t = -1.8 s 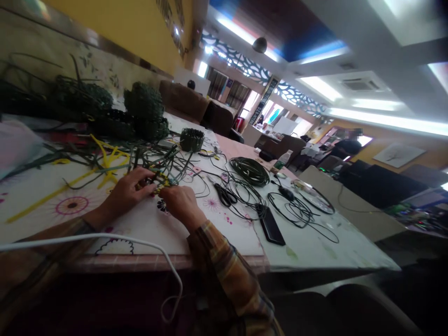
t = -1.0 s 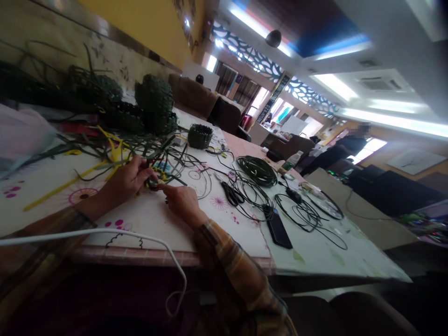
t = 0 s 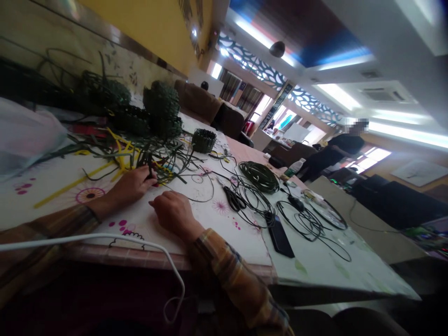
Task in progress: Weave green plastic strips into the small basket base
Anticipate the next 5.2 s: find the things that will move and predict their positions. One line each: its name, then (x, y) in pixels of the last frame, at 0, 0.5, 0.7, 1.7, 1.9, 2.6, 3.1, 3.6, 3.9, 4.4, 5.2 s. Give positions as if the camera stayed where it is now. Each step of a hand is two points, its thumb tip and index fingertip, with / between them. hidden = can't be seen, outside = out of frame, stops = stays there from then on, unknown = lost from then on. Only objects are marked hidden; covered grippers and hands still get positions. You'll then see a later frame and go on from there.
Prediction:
unfinished green basket base with clips: (157, 175) (161, 176) (160, 175) (160, 178) (162, 177) (163, 177) (165, 177) (167, 177) (169, 179) (167, 177) (165, 173)
long green plastic weaving strip: (204, 201) (220, 234) (211, 232) (212, 232) (213, 233) (213, 232) (213, 223) (209, 228) (210, 224) (200, 224) (215, 179)
left hand: (156, 181)/(153, 181) (160, 185)/(157, 188) stops
right hand: (150, 203)/(156, 210) (156, 194)/(152, 198) (164, 188)/(159, 190) (155, 201)/(153, 203) (158, 203)/(157, 204) (151, 197)/(156, 181) (159, 198)/(169, 180) (178, 179)/(180, 161) (186, 171)/(189, 154) (199, 173)/(193, 172) (162, 182)/(162, 183)

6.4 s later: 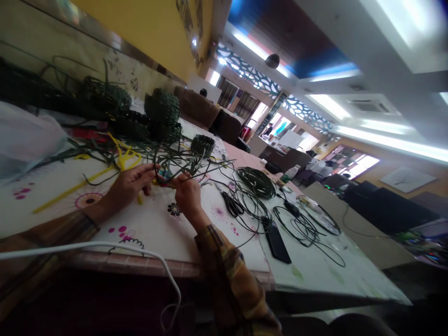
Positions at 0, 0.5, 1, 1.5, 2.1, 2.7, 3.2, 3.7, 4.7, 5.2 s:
long green plastic weaving strip: (234, 185) (231, 187) (220, 185) (221, 187) (216, 194) (218, 195) (223, 205) (224, 212) (226, 216) (228, 218)
left hand: (158, 173)/(159, 168) (165, 186)/(166, 184) (159, 179)/(156, 181) (168, 189)/(162, 186) (160, 183)/(152, 182) (158, 182)/(151, 182) (157, 181)/(152, 183) (165, 191)/(159, 192) (167, 191)/(161, 192) (166, 192)/(161, 195)
right hand: (175, 179)/(173, 187) (167, 187)/(163, 188) (162, 188)/(159, 190) (167, 185)/(166, 190) (162, 189)/(158, 189) (177, 180)/(174, 190) (180, 182)/(175, 181) (173, 189)/(175, 196) (178, 191)/(182, 191) (180, 189)/(180, 190)

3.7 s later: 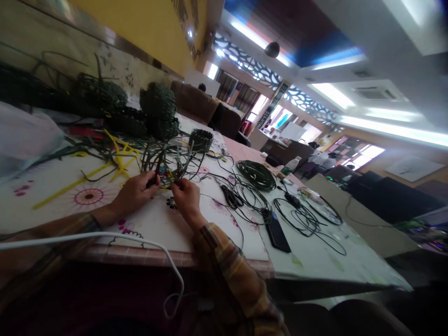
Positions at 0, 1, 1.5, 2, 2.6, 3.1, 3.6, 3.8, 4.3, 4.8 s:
long green plastic weaving strip: (223, 204) (225, 208) (227, 210) (228, 211) (226, 213) (221, 212) (227, 229) (209, 210) (196, 206) (167, 217)
left hand: (163, 185)/(157, 186) (165, 184)/(159, 186) (163, 186)/(159, 189) (164, 192)/(165, 192) (163, 182)/(157, 183) unknown
right hand: (172, 184)/(174, 190) (176, 185)/(181, 185) (179, 183)/(179, 184) (177, 183)/(176, 181) (167, 180)/(166, 188) (162, 191)/(156, 187) (165, 183)/(163, 193) (159, 191)/(159, 183) (169, 190)/(161, 187) (170, 190)/(165, 189)

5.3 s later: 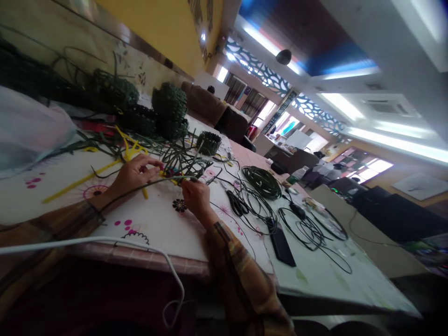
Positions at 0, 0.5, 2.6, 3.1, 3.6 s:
unfinished green basket base with clips: (176, 171) (178, 174) (174, 177) stops
long green plastic weaving strip: (143, 187) (139, 176) (132, 187) (137, 196) (151, 214)
left hand: (160, 168)/(162, 166) (169, 179)/(170, 176) unknown
right hand: (184, 185)/(183, 192) (184, 184)/(183, 192) (178, 196)/(173, 193) (175, 198)/(170, 193) (174, 197)/(169, 191)

